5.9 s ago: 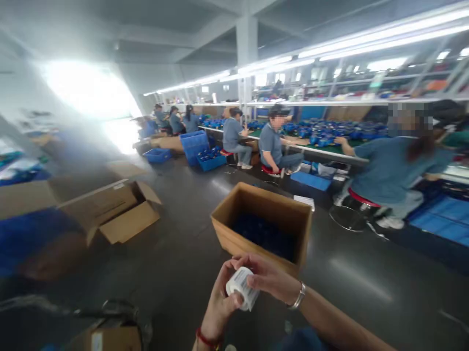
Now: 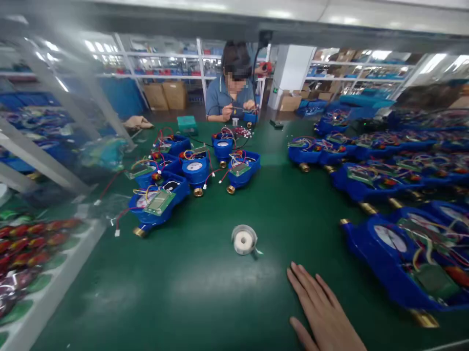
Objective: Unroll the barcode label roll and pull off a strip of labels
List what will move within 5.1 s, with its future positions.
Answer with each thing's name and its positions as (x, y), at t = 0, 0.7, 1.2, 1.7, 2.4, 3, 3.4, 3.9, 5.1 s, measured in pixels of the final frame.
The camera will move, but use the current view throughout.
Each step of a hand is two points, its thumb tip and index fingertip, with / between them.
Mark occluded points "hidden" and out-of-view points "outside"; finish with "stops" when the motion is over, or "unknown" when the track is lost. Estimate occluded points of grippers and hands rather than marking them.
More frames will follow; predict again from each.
white barcode label roll: (244, 240) (244, 240) (246, 237) (253, 230) (252, 239) (248, 236) (250, 236) (250, 235) (258, 240)
small green tape strip: (257, 253) (259, 246) (261, 241) (257, 228) hidden hidden hidden hidden (277, 226)
right hand: (291, 314)/(289, 273) (322, 346)/(315, 286) (315, 301)/(301, 257) (275, 240)/(262, 226) (271, 244)/(270, 245) (265, 245)/(264, 247) (266, 242)/(265, 244) (268, 239)/(267, 242) (284, 227)/(280, 231)

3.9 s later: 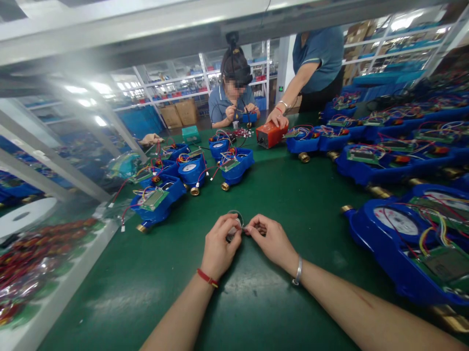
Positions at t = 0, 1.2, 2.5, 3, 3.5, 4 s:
white barcode label roll: (234, 225) (235, 228) (245, 224) (236, 227) (237, 234) (234, 238)
small green tape strip: hidden (255, 214) outside outside stops
left hand: (239, 230)/(242, 231) (241, 228)/(238, 222) (204, 25)/outside (244, 238)/(235, 222) (240, 246)/(235, 225) (226, 246)/(235, 227)
right hand: (248, 228)/(248, 231) (260, 213)/(259, 218) (263, 216)/(257, 209) (265, 223)/(259, 206) (246, 238)/(242, 215) (247, 234)/(240, 219)

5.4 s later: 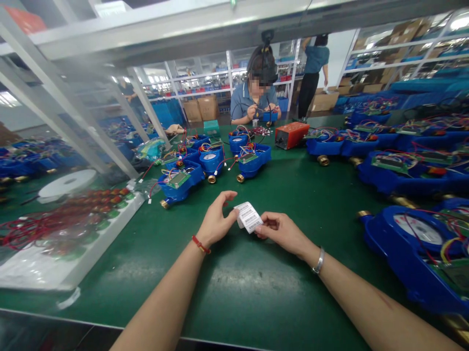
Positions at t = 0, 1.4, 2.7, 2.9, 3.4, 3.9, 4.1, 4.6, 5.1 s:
white barcode label roll: (247, 217) (247, 216) (253, 214) (252, 202) (251, 206) (248, 207) (250, 207) stops
left hand: (237, 210)/(237, 197) (239, 215)/(237, 213) (247, 211)/(245, 214) (242, 210)/(243, 206) (251, 211)/(247, 207) (258, 218)/(254, 207) (262, 218)/(256, 210) (257, 214)/(243, 206) (254, 214)/(256, 212)
right hand: (254, 229)/(256, 229) (252, 220)/(253, 220) (260, 215)/(259, 216) (267, 208)/(265, 211) (264, 210)/(261, 212) (262, 210)/(260, 211) (265, 208)/(261, 215) (263, 213)/(261, 216) (266, 209)/(261, 213)

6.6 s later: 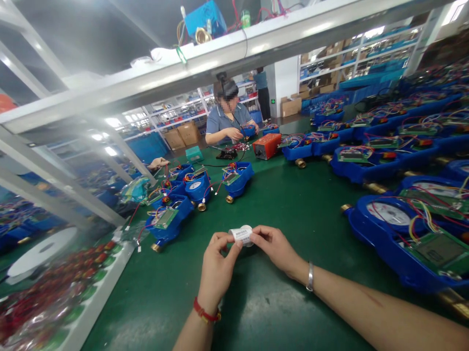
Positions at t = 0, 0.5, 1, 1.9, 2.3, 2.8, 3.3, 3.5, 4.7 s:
white barcode label roll: (243, 236) (244, 236) (250, 248) (248, 235) (252, 232) (257, 225) (258, 224) (256, 229) (265, 231)
left hand: (241, 241)/(241, 241) (241, 242)/(239, 247) (238, 238)/(247, 232) (240, 232)/(241, 236) (247, 224)/(249, 229) (254, 221)/(258, 224) (258, 225)/(259, 226) (252, 222)/(255, 225) (269, 240)/(268, 219)
right hand: (250, 236)/(248, 242) (249, 238)/(249, 243) (254, 238)/(254, 248) (257, 233)/(256, 237) (262, 221)/(260, 229) (268, 212)/(265, 222) (266, 216)/(265, 223) (266, 218)/(266, 226) (270, 218)/(266, 222)

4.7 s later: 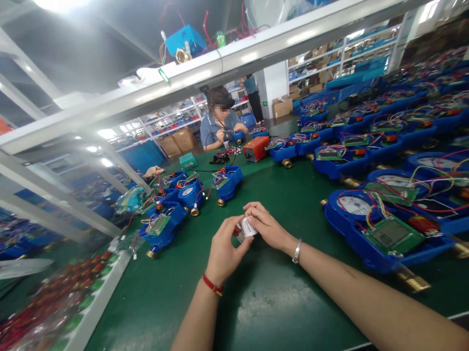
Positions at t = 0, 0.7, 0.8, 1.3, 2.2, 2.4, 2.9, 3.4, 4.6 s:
white barcode label roll: (245, 229) (244, 227) (244, 229) (250, 237) (243, 226) (244, 225) (250, 220) (254, 214) (255, 223)
left hand: (249, 237)/(247, 219) (239, 224)/(238, 220) (238, 224)/(240, 222) (227, 223)/(231, 217) (240, 224)/(240, 222) (235, 216)/(240, 222) (247, 202)/(246, 216) (257, 210)/(256, 213) (250, 212)/(252, 215)
right hand: (249, 217)/(246, 221) (248, 219)/(247, 220) (247, 218)/(246, 220) (252, 220)/(253, 226) (247, 216)/(250, 221) (248, 213)/(248, 217) (257, 202)/(255, 209) (261, 201)/(259, 209) (255, 208)/(259, 216)

